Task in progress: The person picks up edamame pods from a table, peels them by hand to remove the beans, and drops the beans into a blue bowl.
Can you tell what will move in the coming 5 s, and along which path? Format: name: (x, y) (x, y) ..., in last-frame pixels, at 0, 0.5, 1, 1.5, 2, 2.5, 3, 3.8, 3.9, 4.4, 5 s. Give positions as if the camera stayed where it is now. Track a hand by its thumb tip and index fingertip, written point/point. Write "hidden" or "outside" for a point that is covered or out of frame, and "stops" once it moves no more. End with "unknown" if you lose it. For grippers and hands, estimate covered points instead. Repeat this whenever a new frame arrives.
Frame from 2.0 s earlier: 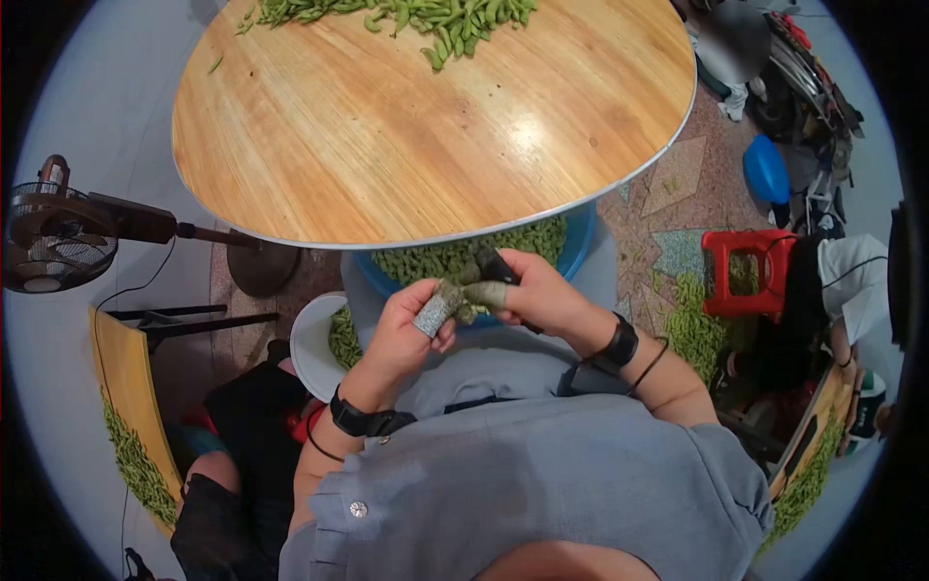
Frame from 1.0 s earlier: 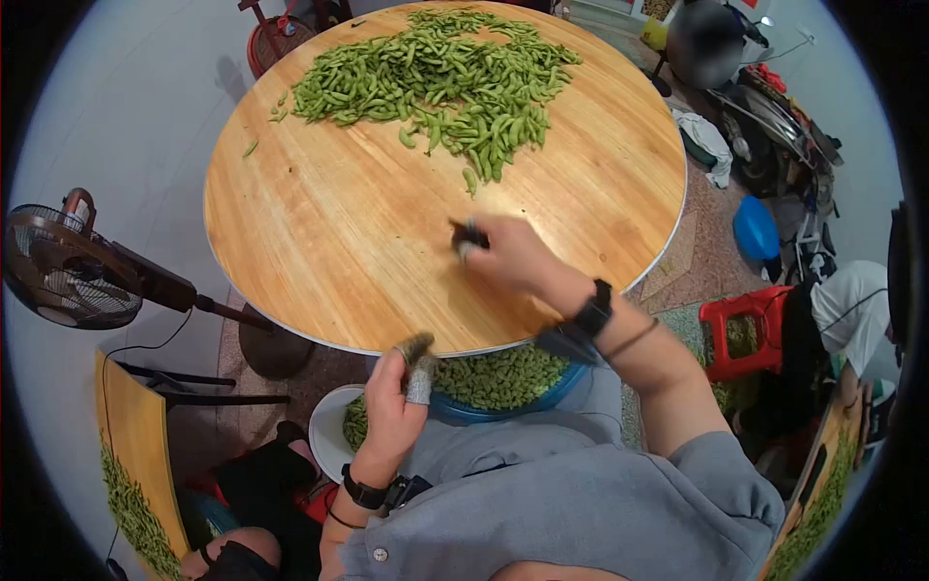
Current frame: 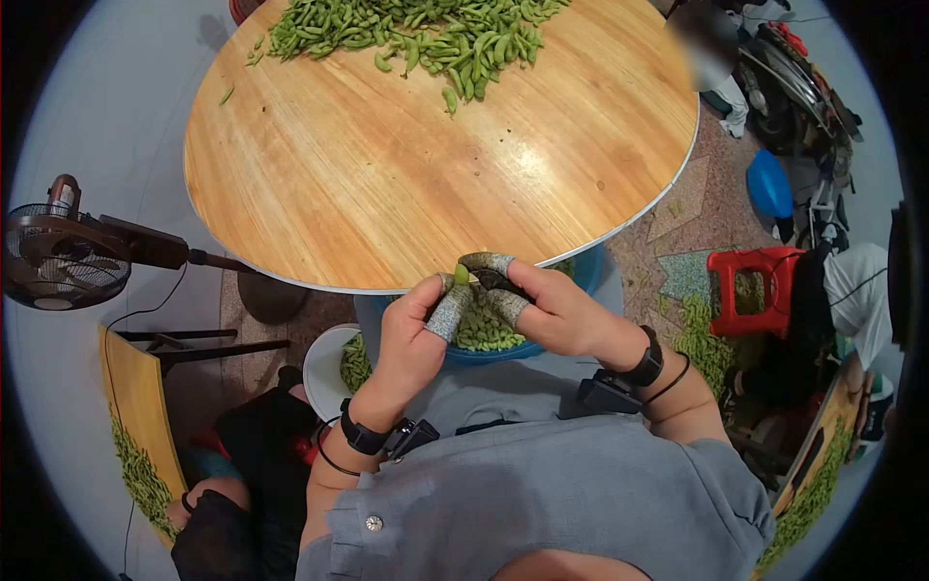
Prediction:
small black knife: (495, 280) (498, 298) (506, 304) (505, 312) (502, 325) (509, 313) (500, 317) (503, 307) (501, 306) (516, 313) (512, 310)
green edamame pod: (462, 276) (468, 298) (476, 295) (473, 302) (471, 317) (477, 304) (492, 332) (474, 332) (471, 328) (484, 334) (486, 328)
left hand: (465, 302)/(469, 297) (463, 317)/(454, 305) (470, 314)/(481, 310) (460, 332)/(461, 318) (459, 332)/(478, 343) (471, 323)/(465, 324) (471, 357)/(490, 348) (461, 327)/(465, 334) (459, 326)/(465, 326) (476, 327)/(485, 341) (474, 333)/(487, 332)
right hand: (510, 308)/(474, 270) (503, 313)/(467, 294) (514, 323)/(484, 300) (512, 331)/(483, 311) (510, 335)/(477, 325) (514, 326)/(489, 319) (503, 334)/(501, 306) (486, 324)/(478, 319) (485, 322)/(481, 311) (496, 333)/(500, 333) (502, 333)/(500, 313)

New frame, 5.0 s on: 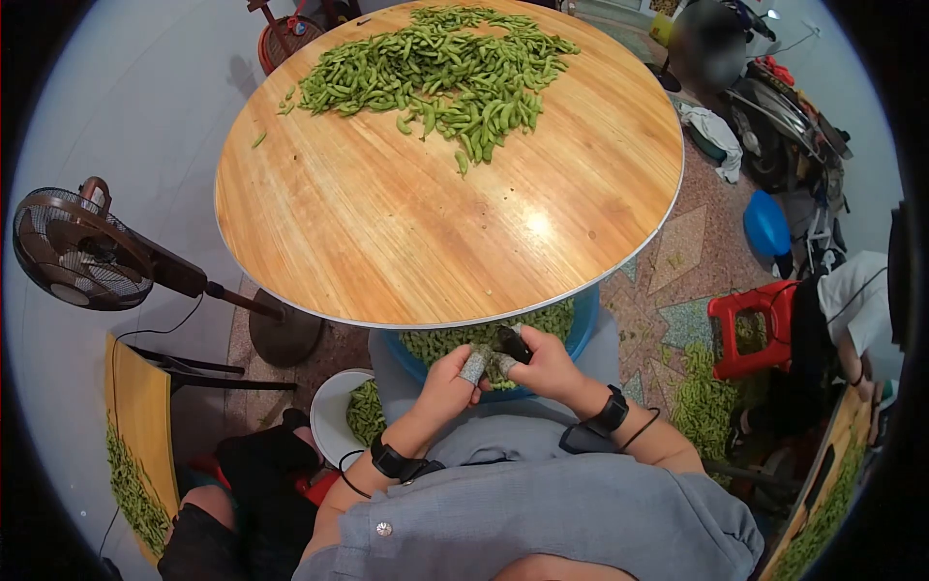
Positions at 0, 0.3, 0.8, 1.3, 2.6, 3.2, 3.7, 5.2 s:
small black knife: (514, 344) (511, 345) (509, 339) (498, 161) (501, 301) (500, 322) (520, 306) (495, 361)
green edamame pod: (491, 360) (489, 358) (476, 346) hidden hidden hidden hidden hidden
green edamame pod: hidden hidden hidden hidden (478, 288) (479, 315) (496, 301) (477, 373)
left hand: (480, 365)/(491, 364) (477, 354)/(484, 357) (465, 337)/(471, 350) (360, 403)/(341, 393) (473, 309)/(469, 304) (462, 320)/(480, 320) (499, 322)/(488, 312) (470, 381)/(471, 377)
right hand: (504, 364)/(503, 347) (500, 366)/(504, 346) (506, 349)/(504, 335) (488, 177)/(502, 170) (507, 316)/(481, 290) (507, 322)/(477, 320) (531, 321)/(503, 308) (489, 379)/(493, 364)

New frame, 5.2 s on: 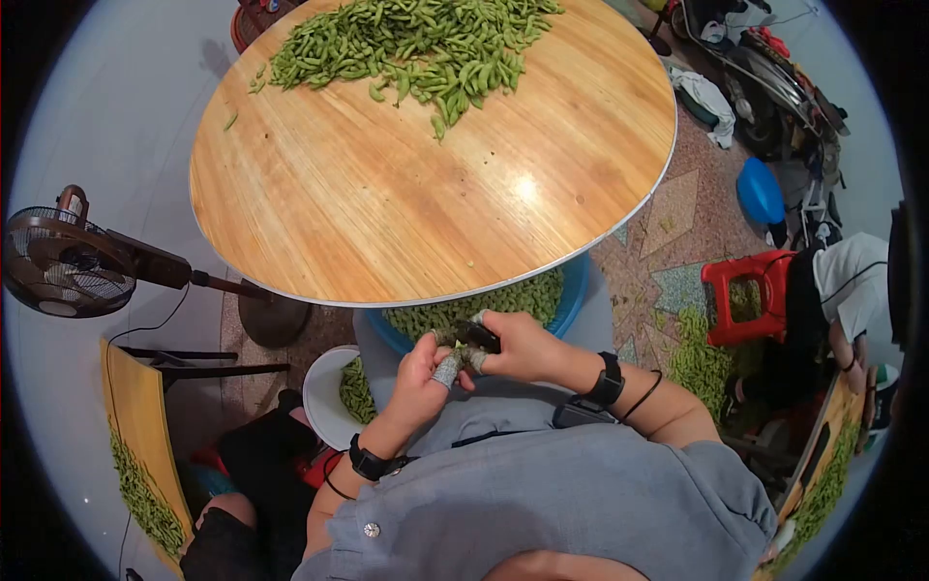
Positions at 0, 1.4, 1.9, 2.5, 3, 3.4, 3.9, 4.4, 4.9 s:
small black knife: (480, 337) hidden (518, 204) stops
left hand: (455, 360)/(456, 355) (421, 291)/(429, 250) (461, 296)/(446, 237) (503, 363)/(506, 292) (520, 391)/(509, 295) (402, 229)/(410, 166) (487, 307)/(531, 236) (383, 265)/(468, 193) (412, 197)/(455, 173)
right hand: (474, 357)/(478, 341) (453, 222)/(454, 178) (450, 253)/(423, 234) (441, 270)/(394, 321) (446, 337)/(399, 306) (489, 383)/(417, 317) (539, 293)/(457, 405) (476, 307)/(490, 217) (458, 269)/(469, 206)

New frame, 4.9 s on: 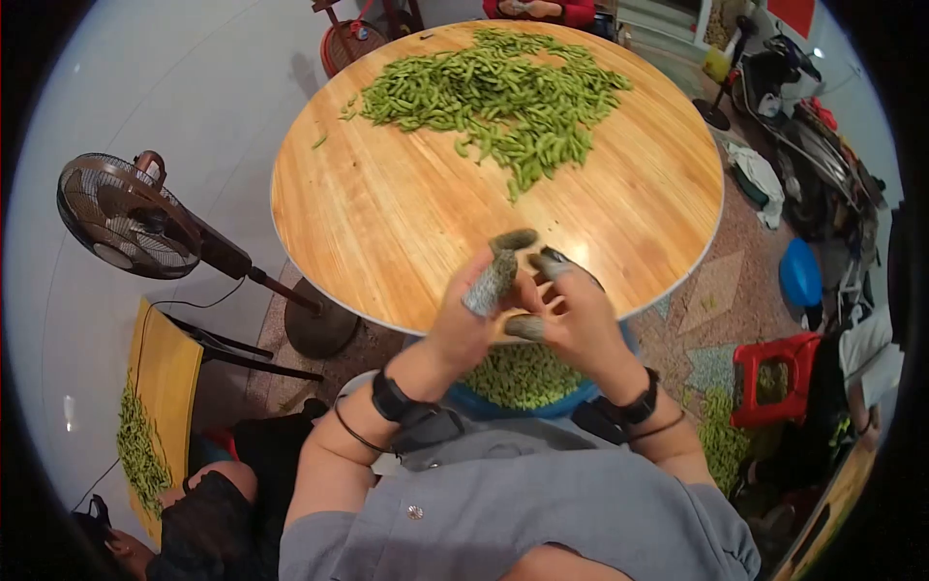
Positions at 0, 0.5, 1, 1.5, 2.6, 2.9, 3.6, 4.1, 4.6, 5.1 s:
small black knife: (569, 264) (567, 255) (571, 267) (562, 258) (555, 260) (555, 264) (608, 260) (609, 239) (601, 308) (551, 347)
bunch of green edamame pods: (518, 125) (518, 125) (518, 125) (501, 156) (509, 193) (517, 211) (517, 196) (519, 202) (516, 212) (516, 212)
green edamame pod: hidden hidden hidden hidden hidden hidden (596, 228) (596, 229) (565, 320) (520, 335)
left hand: (497, 254)/(529, 239) (321, 125)/(321, 124) (391, 79)/(391, 86) (470, 124)/(469, 121) (530, 135)/(521, 119) (523, 172)/(525, 150) (529, 243)/(508, 197) (515, 245)/(497, 217) (565, 315)/(570, 326) (511, 351)/(521, 344)
right hand: (518, 316)/(534, 266) (564, 258)/(569, 230) (563, 266)/(568, 238) (561, 262)/(568, 235) (561, 266)/(571, 247) (568, 270)/(575, 258) (610, 273)/(614, 256) (607, 253)/(618, 245) (590, 320)/(582, 298) (559, 361)/(546, 337)

